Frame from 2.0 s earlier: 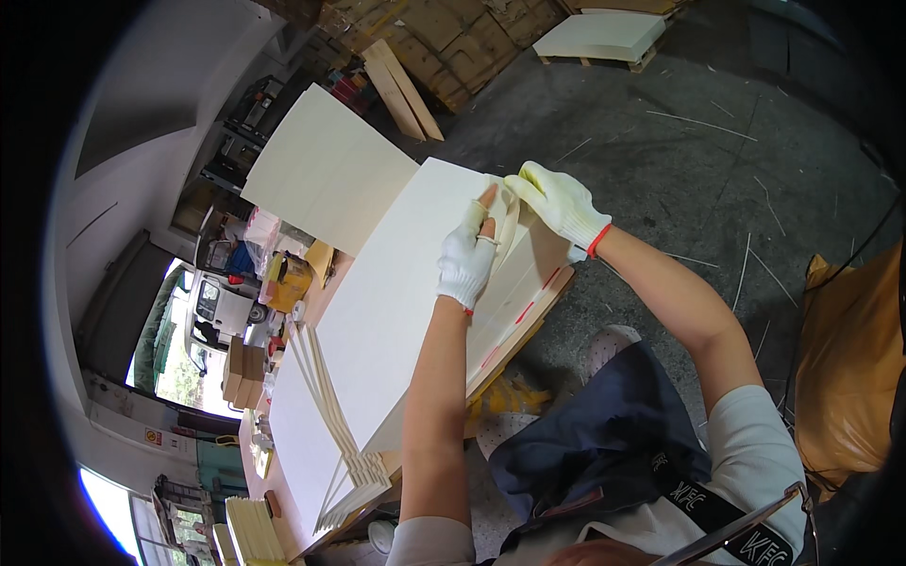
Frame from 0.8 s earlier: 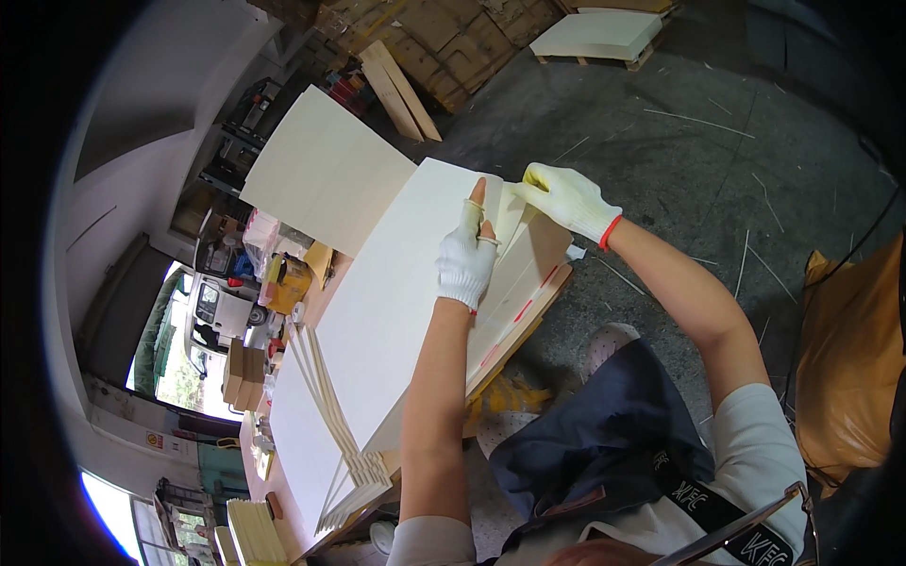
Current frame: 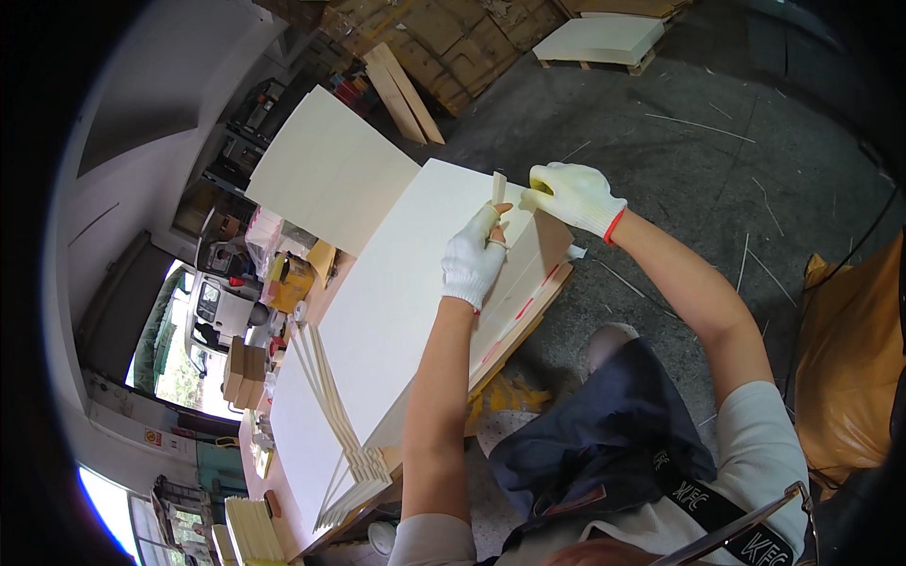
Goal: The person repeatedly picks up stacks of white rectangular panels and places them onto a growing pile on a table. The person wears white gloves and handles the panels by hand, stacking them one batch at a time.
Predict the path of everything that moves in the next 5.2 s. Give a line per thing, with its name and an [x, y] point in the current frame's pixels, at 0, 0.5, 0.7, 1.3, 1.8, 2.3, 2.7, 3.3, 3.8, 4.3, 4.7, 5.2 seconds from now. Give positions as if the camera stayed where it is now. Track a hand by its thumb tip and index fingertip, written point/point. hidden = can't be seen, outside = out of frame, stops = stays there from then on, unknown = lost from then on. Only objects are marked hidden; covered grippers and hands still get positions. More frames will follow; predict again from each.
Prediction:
left hand: [496, 231]/[506, 206] [497, 215]/[493, 176] [502, 218]/[492, 191] [499, 225]/[492, 195] [490, 223]/[496, 210] [506, 232]/[500, 213] [507, 231]/[501, 212] [507, 233]/[506, 213] [502, 228]/[502, 211] [506, 232]/[504, 211] [501, 229]/[501, 212] [505, 236]/[509, 205]
right hand: [523, 201]/[541, 188] [527, 211]/[544, 201] [512, 197]/[528, 183] [530, 197]/[555, 201] [506, 183]/[517, 192] [516, 185]/[518, 188] [513, 184]/[517, 189] [514, 186]/[516, 188] [514, 188]/[518, 189] [516, 187]/[518, 188] [514, 186]/[522, 189] [517, 185]/[528, 188]

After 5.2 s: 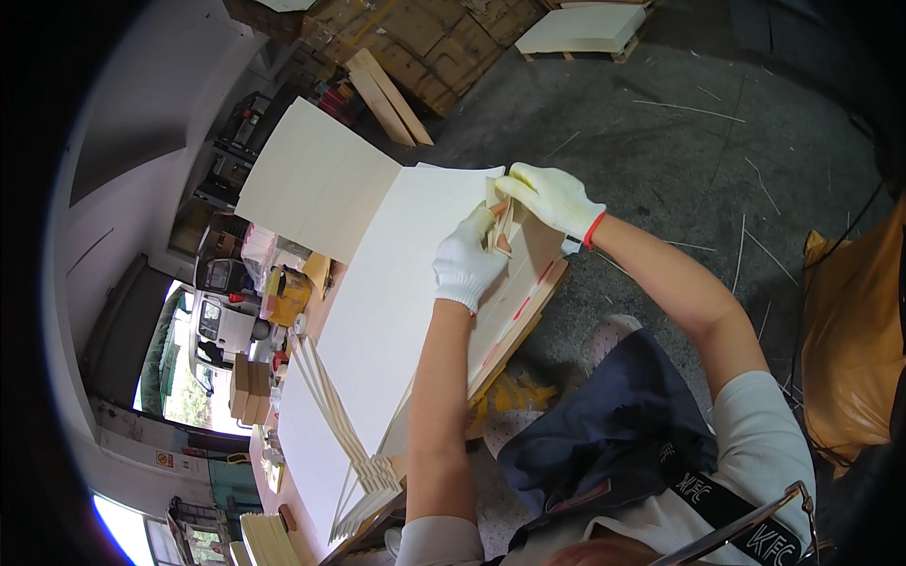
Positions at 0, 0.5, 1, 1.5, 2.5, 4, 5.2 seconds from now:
batch of white panels: [392, 286] [390, 285] [390, 281] [389, 282] [389, 283] [386, 283] [406, 379]
left hand: [497, 236]/[498, 204] [497, 237]/[486, 216] [490, 225]/[486, 205] [496, 231]/[489, 212] [486, 223]/[489, 208] [491, 230]/[488, 202] [413, 435]/[434, 402]
right hand: [505, 183]/[517, 186] [518, 213]/[534, 198] [496, 186]/[499, 189] [505, 183]/[503, 183] [503, 185]/[505, 183] [500, 174]/[521, 169] [552, 272]/[544, 275]

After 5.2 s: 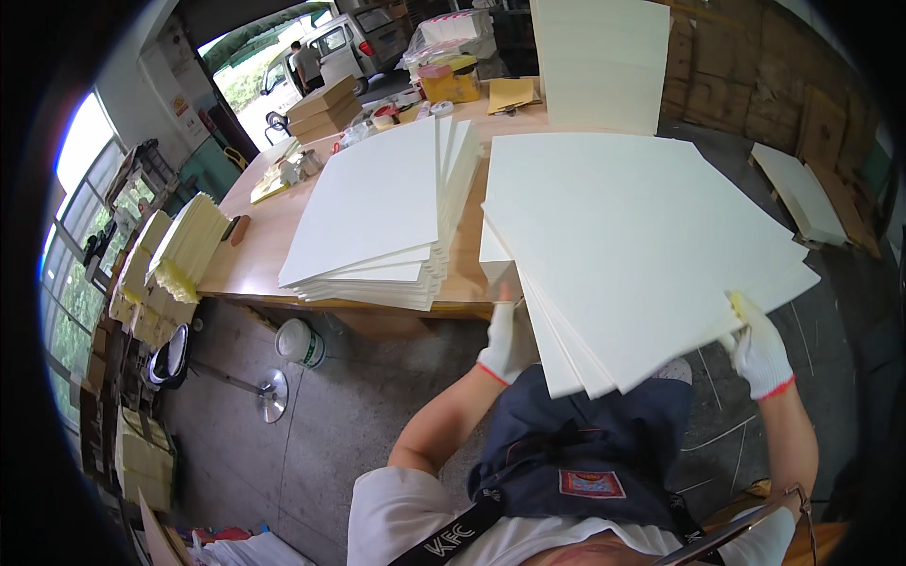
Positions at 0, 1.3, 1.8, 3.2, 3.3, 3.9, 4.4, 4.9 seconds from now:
batch of white panels: [623, 241] [340, 167] [369, 197] [413, 182] stops
batch of white panels: hidden [608, 198] [608, 198] [608, 198] [608, 198] [608, 198] [608, 198] [612, 180]
left hand: [515, 280]/[552, 274] [311, 240]/[314, 238] [323, 250]/[327, 249] [754, 491]/[762, 496] [754, 487]/[764, 495] [737, 478]/[750, 469] [696, 230]/[695, 222] [702, 233]/[709, 224]
right hand: [739, 294]/[726, 290] [384, 204]/[392, 212] [406, 218]/[411, 228] [660, 395]/[644, 394] [662, 393]/[646, 392] [720, 329]/[705, 322] [728, 239]/[739, 254] [742, 208]/[734, 228]

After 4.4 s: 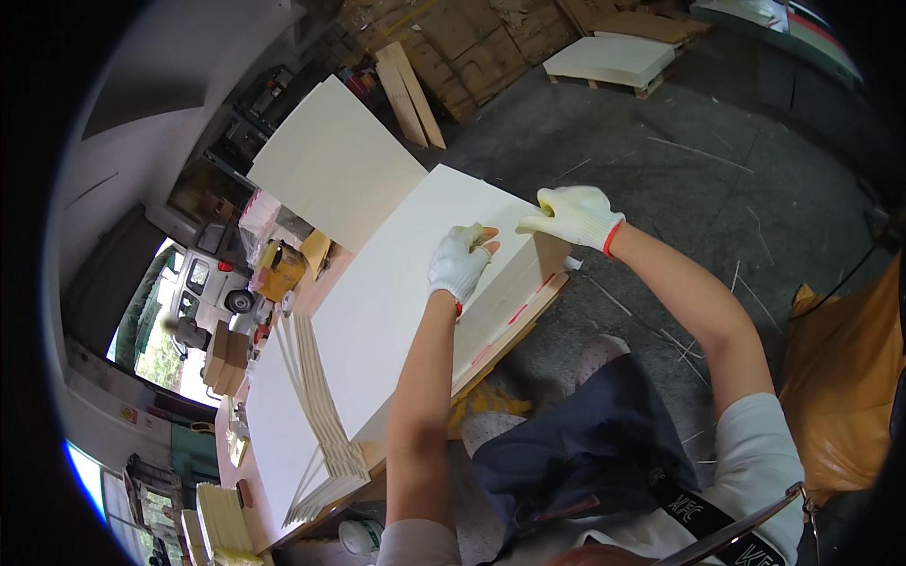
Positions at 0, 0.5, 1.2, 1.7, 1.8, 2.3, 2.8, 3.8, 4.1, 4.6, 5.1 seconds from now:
left hand: [493, 247]/[491, 237] [498, 243]/[501, 226] [504, 237]/[497, 212] [510, 248]/[502, 225] [506, 246]/[502, 224] [510, 247]/[503, 231] [497, 235]/[497, 219] stops
right hand: [524, 224]/[555, 214] [504, 188]/[524, 204] [520, 189]/[531, 200] stops

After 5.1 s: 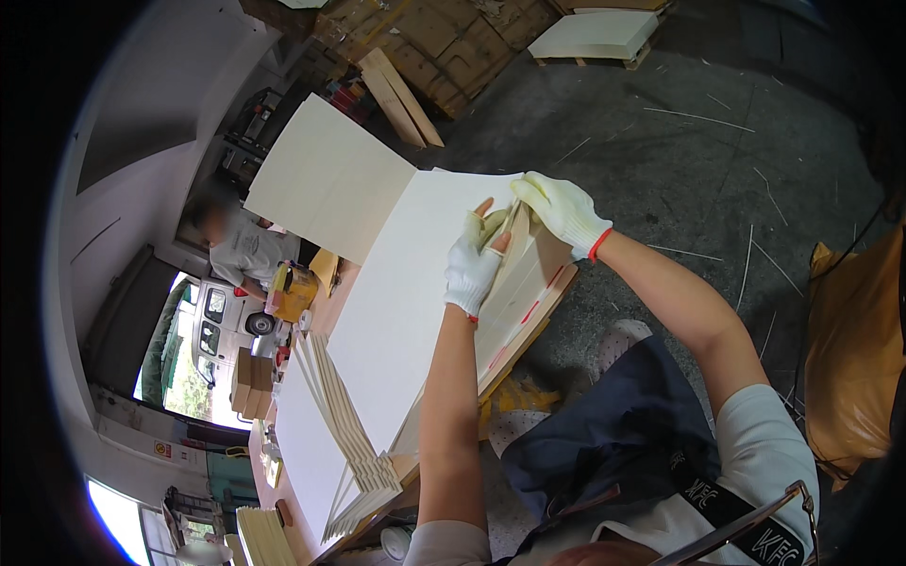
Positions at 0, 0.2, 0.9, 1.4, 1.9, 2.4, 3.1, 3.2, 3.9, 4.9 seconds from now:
right hand: [516, 187]/[519, 189] [515, 189]/[517, 191] [519, 190]/[523, 190] [516, 189]/[525, 193] [518, 190]/[527, 194] [518, 189]/[531, 194] [530, 221]/[545, 208] [530, 222]/[542, 206] [518, 188]/[521, 194] [521, 190]/[522, 193]

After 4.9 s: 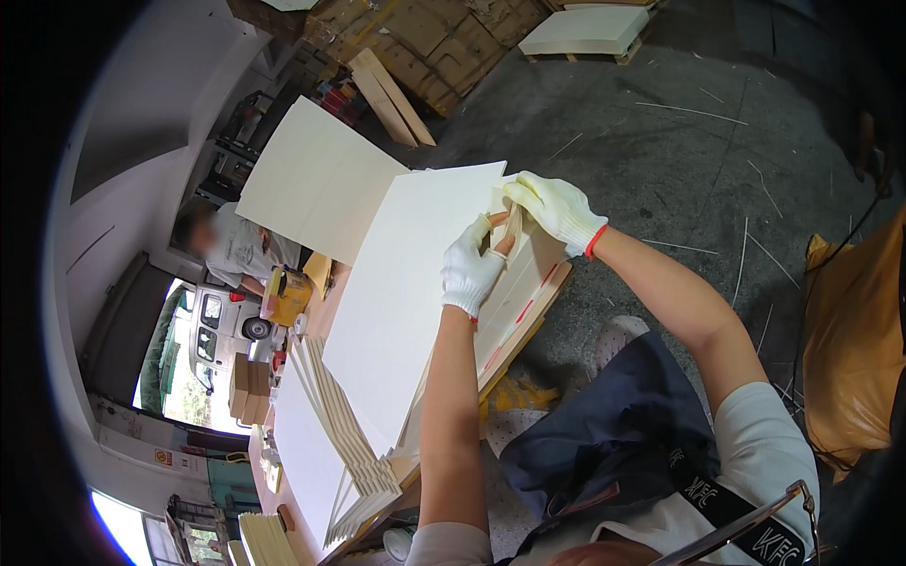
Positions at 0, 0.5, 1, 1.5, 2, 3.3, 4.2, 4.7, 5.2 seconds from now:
batch of white panels: [399, 286] [399, 286] [400, 286] [399, 286] [400, 286] [399, 306] [423, 394] [224, 462] [307, 457]
left hand: [510, 243]/[501, 219] [505, 239]/[499, 217] [500, 235]/[497, 209] [499, 238]/[502, 221] [507, 243]/[502, 220] [460, 388]/[455, 377] [406, 472]/[401, 454] [272, 533]/[267, 521] [327, 502]/[328, 500]
right hand: [513, 189]/[514, 191] [512, 191]/[517, 191] [510, 194]/[524, 192] [507, 200]/[513, 197] [510, 192]/[522, 194] [424, 314]/[425, 318] [569, 353]/[552, 343] [274, 467]/[281, 455] [330, 450]/[345, 450]

